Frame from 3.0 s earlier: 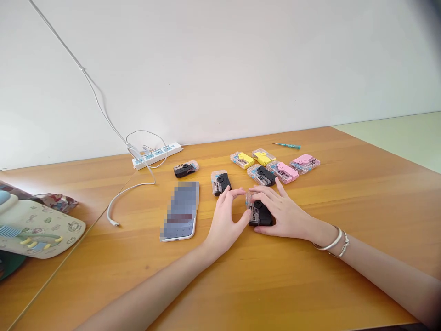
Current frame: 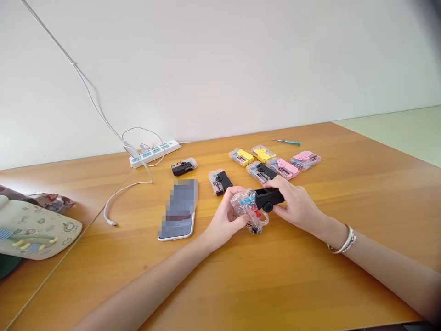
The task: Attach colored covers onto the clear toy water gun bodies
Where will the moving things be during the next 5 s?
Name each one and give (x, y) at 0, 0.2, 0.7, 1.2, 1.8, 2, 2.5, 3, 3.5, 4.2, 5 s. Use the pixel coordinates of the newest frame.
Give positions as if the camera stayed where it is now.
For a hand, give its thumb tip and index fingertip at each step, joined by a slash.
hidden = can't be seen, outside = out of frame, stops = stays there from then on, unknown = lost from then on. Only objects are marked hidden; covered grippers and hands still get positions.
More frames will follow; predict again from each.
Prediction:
clear water gun body: (250, 211) (250, 211) (248, 223) (250, 242) stops
black water gun cover: (269, 198) (270, 199) (275, 189) (265, 197) (250, 196) (252, 198) (249, 198) (246, 198) (246, 200) (249, 194) (247, 207)
small round black cap: (267, 207) (267, 209) (268, 195) (261, 206) (255, 206) (258, 207) (255, 206) hidden hidden (260, 196) (253, 201)
left hand: (256, 213)/(246, 196) (256, 214)/(244, 197) (254, 212)/(252, 201) (249, 210)/(249, 196) (248, 202)/(251, 210) (251, 206)/(255, 214) (249, 205)/(253, 212) (246, 203)/(247, 217) (240, 200)/(243, 216) (242, 203)/(250, 205) (248, 206)/(254, 203)
right hand: (273, 199)/(266, 190) (274, 200)/(266, 192) (278, 191)/(275, 181) (269, 203)/(264, 185) (260, 208)/(259, 202) (260, 208)/(260, 204) (260, 207)/(257, 205) (256, 205)/(258, 207) (255, 203)/(253, 207) (264, 199)/(258, 201) (259, 204)/(253, 201)

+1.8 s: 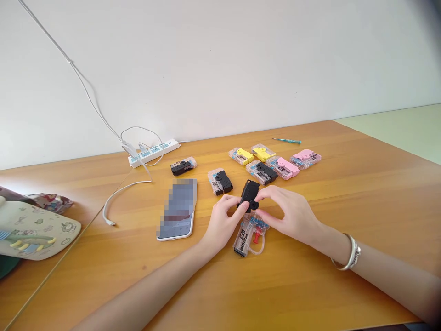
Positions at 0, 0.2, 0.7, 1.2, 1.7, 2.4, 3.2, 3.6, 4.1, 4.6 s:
black water gun cover: (249, 195) (252, 198) (248, 198) (246, 197) (245, 199) (248, 193) (247, 206) (244, 206) (243, 209) (242, 204)
small round black cap: (254, 205) (257, 206) (255, 206) hidden hidden (260, 195) (253, 201) (252, 201) (253, 196) (254, 192)
left hand: (247, 202)/(251, 209) (251, 205)/(254, 213) (248, 204)/(252, 211) (246, 202)/(247, 216) (239, 200)/(243, 216) (242, 203)/(249, 204) (248, 205)/(254, 202) (244, 204)/(249, 208) (242, 204)/(244, 215) (243, 201)/(250, 204)
right hand: (260, 207)/(259, 201) (260, 207)/(260, 203) (260, 207)/(257, 204) (256, 204)/(258, 206) (255, 202)/(253, 207) (264, 198)/(258, 200) (259, 203)/(253, 201) (255, 204)/(254, 202) (250, 203)/(252, 206) (261, 191)/(257, 195)

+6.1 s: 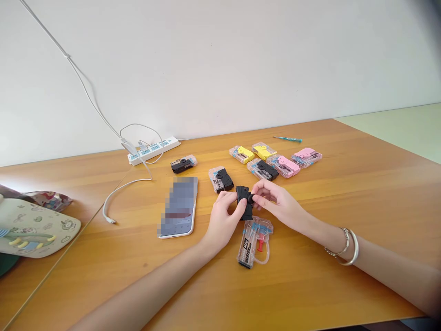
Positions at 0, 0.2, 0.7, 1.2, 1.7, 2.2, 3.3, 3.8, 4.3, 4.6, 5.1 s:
black water gun cover: (244, 202) (244, 202) (246, 207) (245, 198) (247, 186) (239, 182) (248, 190) (247, 190) (245, 189) stops
left hand: (243, 199)/(249, 205) (245, 199)/(251, 204) (249, 204)/(252, 207) (247, 201)/(251, 200) (238, 197)/(251, 192) (237, 193)/(242, 192) (245, 198)/(250, 199) stops
right hand: (253, 195)/(255, 196) (253, 195)/(256, 196) (253, 199)/(256, 205) (254, 199)/(255, 200) (260, 194)/(255, 191) (257, 200)/(250, 192) (262, 191)/(255, 191) (261, 192)/(252, 188) (259, 197)/(251, 194) stops

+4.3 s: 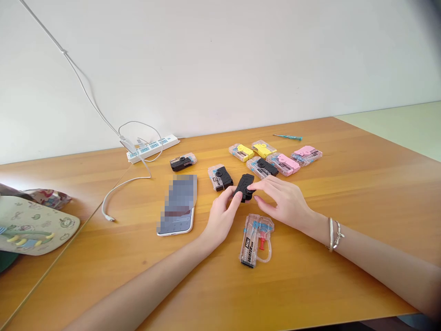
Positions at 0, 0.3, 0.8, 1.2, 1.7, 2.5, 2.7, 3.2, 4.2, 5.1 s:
black water gun cover: (244, 187) (245, 187) (244, 186) (243, 186) (243, 187) (245, 187) (246, 187) (246, 188) (246, 189) (260, 171)
left hand: (242, 193)/(247, 196) (243, 194)/(248, 197) (243, 195)/(247, 198) (245, 196)/(250, 194) (245, 196)/(250, 196) (245, 196)/(248, 205) (245, 196)/(246, 208) (246, 197)/(246, 209) (246, 200)/(244, 210) (265, 229)/(269, 219)
right hand: (258, 195)/(250, 191) (257, 193)/(249, 192) (255, 196)/(246, 192) (256, 195)/(249, 193) (257, 196)/(252, 196) (254, 197)/(254, 191) (254, 197)/(253, 193) (254, 196)/(251, 194) (251, 196)/(255, 201) (265, 178)/(257, 176)

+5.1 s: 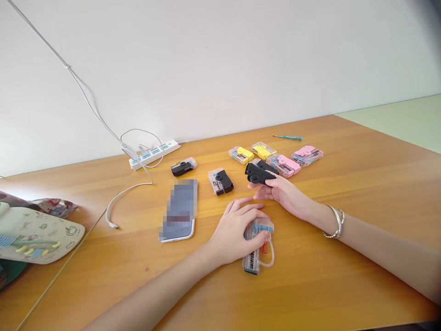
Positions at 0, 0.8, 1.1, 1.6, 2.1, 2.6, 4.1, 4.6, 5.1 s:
clear water gun body: (258, 246) (232, 209) (227, 207) (233, 211) (232, 213) (233, 213) (243, 193) (251, 190) (247, 193)
black water gun cover: (260, 174) (253, 194) (250, 209) (253, 208) (251, 209) (251, 211) (253, 197) (259, 191) (254, 197)
clear water gun body: (216, 182) (216, 182) (216, 182) (216, 182) (216, 182) (216, 182) (212, 178) (222, 184) (230, 215)
black water gun cover: (225, 181) (225, 181) (225, 181) (225, 181) (225, 181) (225, 181) (221, 177) (232, 192) (239, 213)
small round black cap: hidden (247, 200) (243, 214) (246, 214) (245, 216) (244, 217) hidden hidden hidden
left hand: (266, 233)/(270, 222) (234, 193)/(227, 190) (231, 192)/(227, 188) (235, 194)/(234, 189) (236, 195)/(237, 194) (237, 195)/(238, 195) (239, 198)/(235, 181) (242, 210)/(244, 186) (248, 224)/(235, 185)
right hand: (265, 181)/(256, 179) (253, 202)/(250, 196) (249, 216)/(245, 209) (250, 213)/(245, 209) (249, 215)/(245, 211) (248, 216)/(243, 209) (254, 209)/(244, 187) (257, 198)/(251, 184) (251, 208)/(245, 186)

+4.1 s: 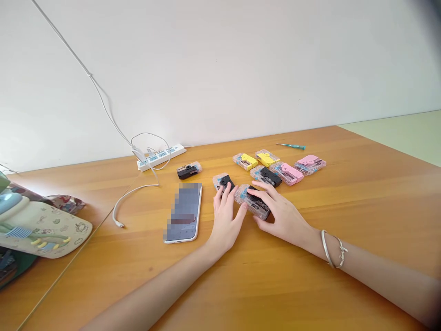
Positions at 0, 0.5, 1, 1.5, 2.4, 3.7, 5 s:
clear water gun body: (247, 198) (255, 196) (252, 199) (239, 187) stops
black water gun cover: (257, 202) (263, 197) (259, 203) (249, 188) stops
clear water gun body: (218, 182) (227, 188) (234, 218) (237, 217) (246, 229) (242, 236) (254, 223)
black water gun cover: (227, 182) (237, 197) (243, 216) (245, 214) (262, 213) (255, 219) (264, 203)
left hand: (243, 203)/(240, 187) (245, 215)/(248, 192) (251, 230)/(239, 190) (252, 230)/(244, 190) (258, 237)/(259, 197) (242, 206)/(247, 217) (240, 205)/(243, 201)
right hand: (258, 214)/(248, 193) (261, 204)/(255, 190) (254, 213)/(248, 192) (258, 206)/(252, 199) (260, 214)/(251, 201) (262, 217)/(248, 209) (270, 203)/(256, 198)

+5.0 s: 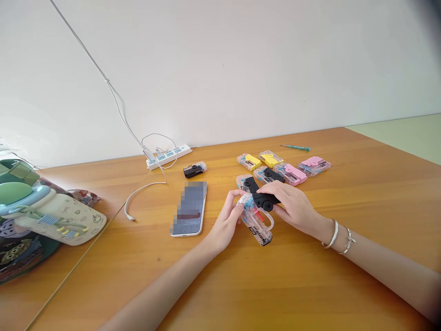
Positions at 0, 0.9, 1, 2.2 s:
clear water gun body: (256, 219) (238, 224) (239, 225) (250, 245)
black water gun cover: (266, 200) (268, 210) (270, 207) (261, 205)
left hand: (243, 202)/(246, 199) (239, 200)/(247, 205) (241, 202)/(248, 207) (255, 216)/(257, 221)
right hand: (272, 201)/(259, 196) (268, 210)/(263, 214) (269, 206)/(265, 211) (261, 207)/(270, 198)

